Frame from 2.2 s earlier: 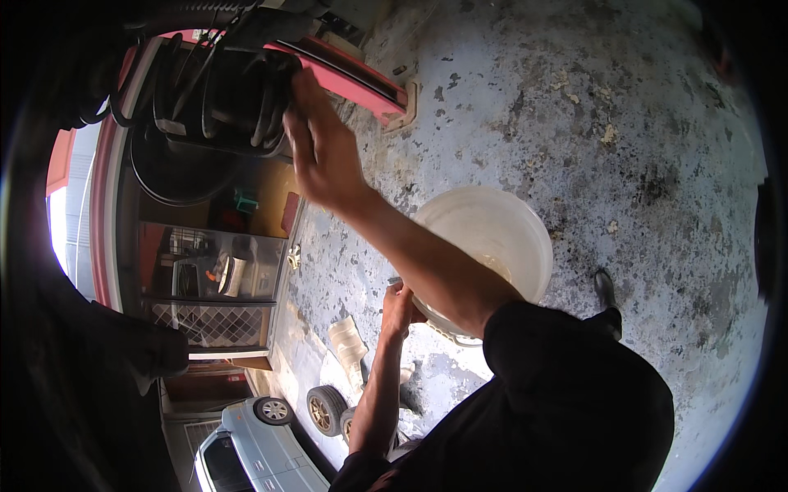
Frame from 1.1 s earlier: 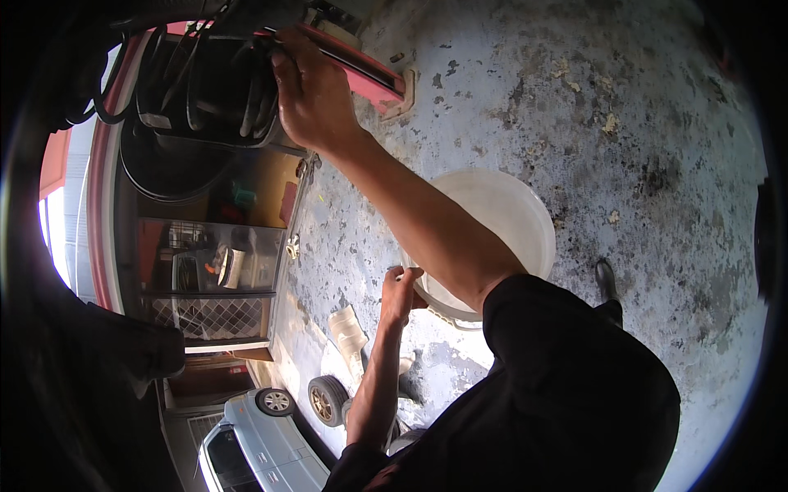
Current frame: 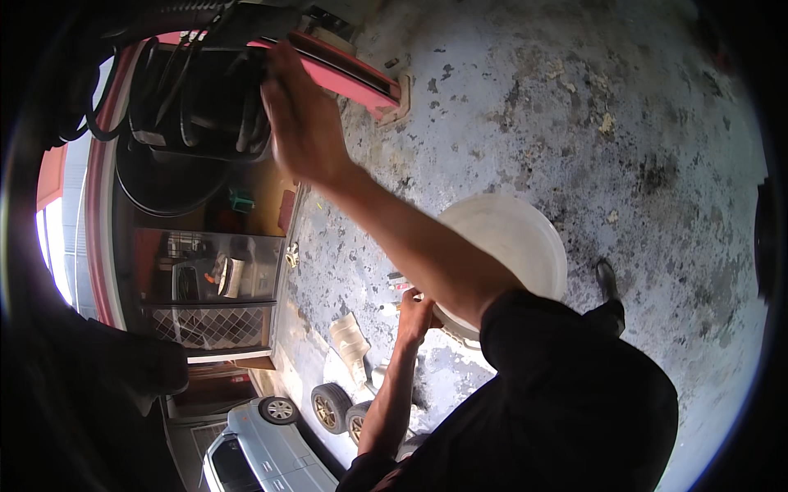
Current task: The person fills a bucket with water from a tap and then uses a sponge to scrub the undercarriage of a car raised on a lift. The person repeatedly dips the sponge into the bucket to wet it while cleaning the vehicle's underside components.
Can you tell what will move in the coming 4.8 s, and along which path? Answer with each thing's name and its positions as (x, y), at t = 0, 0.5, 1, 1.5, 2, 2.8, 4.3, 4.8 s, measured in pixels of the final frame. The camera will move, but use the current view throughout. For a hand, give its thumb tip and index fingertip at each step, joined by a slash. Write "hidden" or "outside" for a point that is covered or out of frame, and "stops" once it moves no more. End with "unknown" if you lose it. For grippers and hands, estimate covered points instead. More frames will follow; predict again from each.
black scouring sponge: (265, 76) (273, 111) (316, 111) (289, 129) (285, 74) (285, 112) (278, 59) (276, 83)
left hand: (434, 286)/(437, 287) (425, 294)/(427, 290) (430, 298)/(433, 303) (426, 304)/(428, 308) (430, 304)/(429, 304) stops
right hand: (276, 81)/(281, 46) (269, 128)/(290, 77) (331, 65)/(312, 70) (288, 83)/(277, 87) (282, 45)/(277, 47) (273, 59)/(266, 67) (277, 24)/(307, 22) (288, 32)/(317, 20)

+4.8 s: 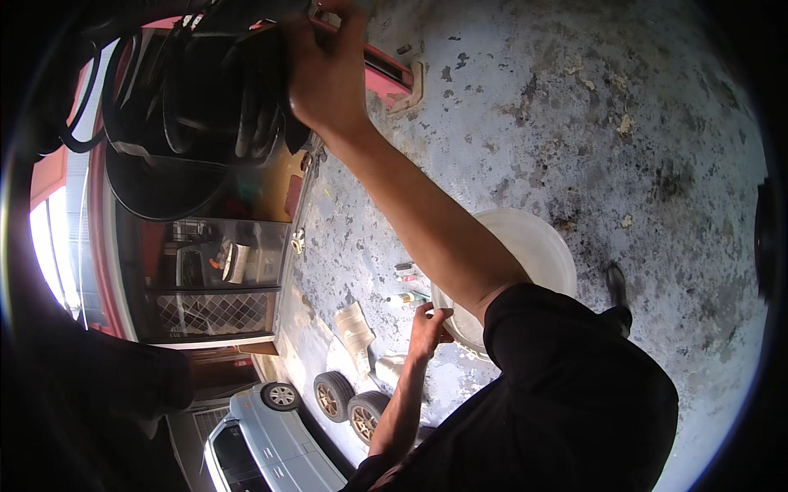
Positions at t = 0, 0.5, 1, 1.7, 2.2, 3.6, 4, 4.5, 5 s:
white plastic bucket: (506, 278) (501, 278) (503, 278) (486, 277) (496, 272) (505, 267) (501, 262) (516, 264) (540, 266)
black scouring sponge: (283, 84) (281, 89) (338, 70) (281, 150) (289, 119) (294, 87) (309, 168) (510, 270) (539, 281)
left hand: (443, 308)/(439, 306) (447, 307)/(432, 304) (443, 301)/(434, 297) (426, 293)/(427, 294) (430, 293)/(431, 292) (444, 286)/(433, 287) (440, 281)/(433, 281) (454, 285)/(435, 265) (475, 276)/(465, 264)
right hand: (296, 24)/(331, 9) (302, 24)/(337, 11) (356, 10)/(320, 34) (288, 82)/(276, 81) (280, 72)/(272, 69) (293, 37)/(278, 41) (294, 113)/(290, 132) (504, 269)/(506, 263) (533, 271)/(535, 264)

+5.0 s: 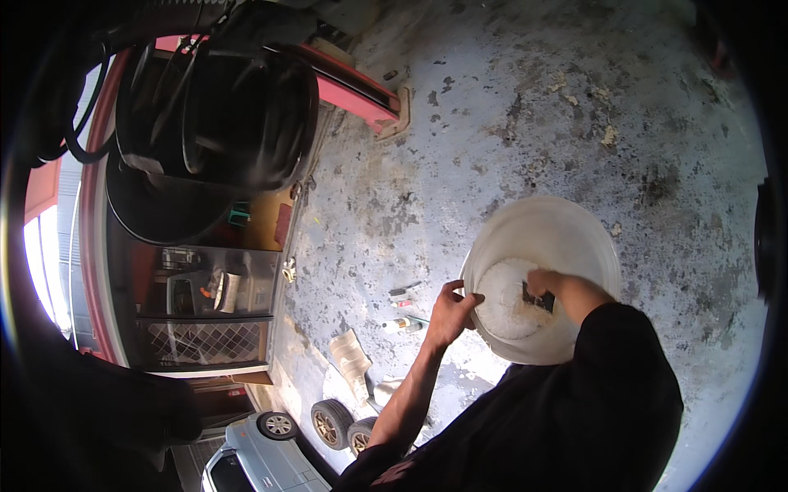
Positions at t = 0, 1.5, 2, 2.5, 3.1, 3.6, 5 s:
white plastic bucket: (540, 279) (492, 258) (493, 221) (506, 238) (502, 238) (502, 249) (508, 249)
black scouring sponge: (537, 295) (285, 132) (278, 121) (375, 71) (304, 118) (313, 135) (331, 186)
left hand: (479, 294)/(466, 284) (436, 282)/(442, 281) (429, 263)/(440, 260) (444, 268)/(453, 269) (438, 272)/(442, 270) (442, 276)/(446, 279) (452, 275)/(454, 278)
right hand: (530, 286)/(532, 279) (295, 157)/(298, 100) (297, 173)/(289, 123) (389, 29)/(367, 28) (302, 70)/(289, 77) (296, 80)/(285, 73) (323, 128)/(303, 144)

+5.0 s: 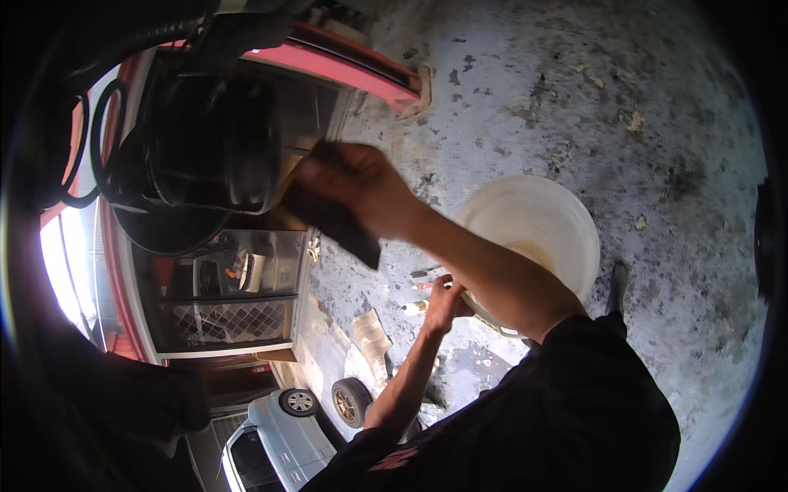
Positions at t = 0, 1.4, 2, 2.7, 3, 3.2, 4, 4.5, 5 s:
white plastic bucket: (526, 250) (532, 257) (531, 246) (541, 235) (547, 236) (541, 240) (525, 254) (527, 252) (532, 250)
black scouring sponge: (327, 209) (393, 126) (280, 179) (279, 129) (281, 132) (286, 170) (291, 196) (285, 140) (298, 126)
left hand: (465, 275)/(469, 275) (482, 295)/(472, 297) (493, 300)/(489, 292) (496, 286)/(493, 279) (498, 284)/(496, 277) (496, 288)/(494, 280) (473, 292)/(475, 283) (469, 290)/(472, 284) (468, 277)/(474, 277)
right hand: (314, 150)/(297, 163) (390, 79)/(380, 93) (267, 124)/(266, 120) (257, 78)/(256, 89) (263, 85)/(264, 89) (272, 120)/(272, 120) (291, 130)/(282, 133) (279, 76)/(270, 87) (276, 72)/(272, 74)

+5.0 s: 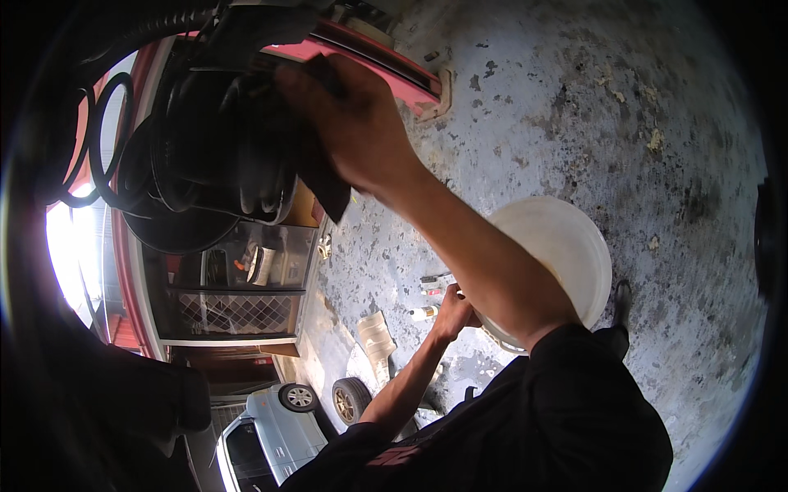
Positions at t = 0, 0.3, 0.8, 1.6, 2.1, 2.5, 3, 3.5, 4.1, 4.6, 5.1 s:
white plastic bucket: (543, 269) (543, 265) (537, 268) (535, 268) (540, 268) (534, 274) (530, 263) (559, 277) (548, 279) (527, 257) (548, 266)
black scouring sponge: (308, 140) (304, 144) (324, 180) (313, 138) (317, 140) (312, 202) (498, 254) (495, 200) (478, 99) (272, 131) (371, 175)
left hand: (478, 294)/(483, 293) (478, 291)/(483, 286) (467, 299)/(475, 286) (469, 285)/(473, 273) (474, 279)/(477, 270) (476, 280)/(478, 275) (471, 280)/(462, 270) (504, 285)/(488, 263) (499, 290)/(486, 282) (477, 293)/(479, 275) (491, 288)/(490, 274)
right hand: (285, 82)/(282, 83) (287, 100)/(285, 102) (331, 134)/(318, 144) (310, 80)/(294, 83) (306, 103)/(295, 109) (302, 112)/(290, 108) (472, 234)/(477, 231) (553, 295)/(555, 284) (464, 124)/(459, 105) (295, 162)/(290, 94) (379, 197)/(373, 139)

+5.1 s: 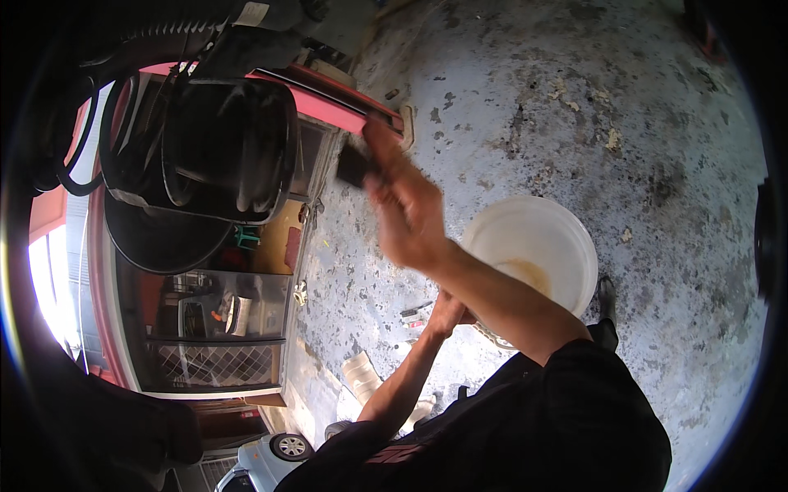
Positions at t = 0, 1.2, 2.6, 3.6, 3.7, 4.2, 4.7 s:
white plastic bucket: (528, 266) (552, 273) (563, 207) (533, 288) (531, 278) (529, 263) (515, 323)
black scouring sponge: (356, 166) (533, 277) hidden hidden hidden hidden (421, 275)
left hand: (475, 295)/(472, 284) (499, 290)/(476, 277) (562, 268)/(539, 267) (548, 345)/(513, 342) (547, 338)/(512, 337) (530, 312)/(519, 315) (518, 341)/(506, 343)
right hand: (364, 186)/(357, 135) (517, 278)/(518, 271) (576, 253)/(572, 254) (548, 305)/(546, 306) (546, 301)/(543, 302) (544, 290)/(542, 288) (438, 278)/(418, 268)

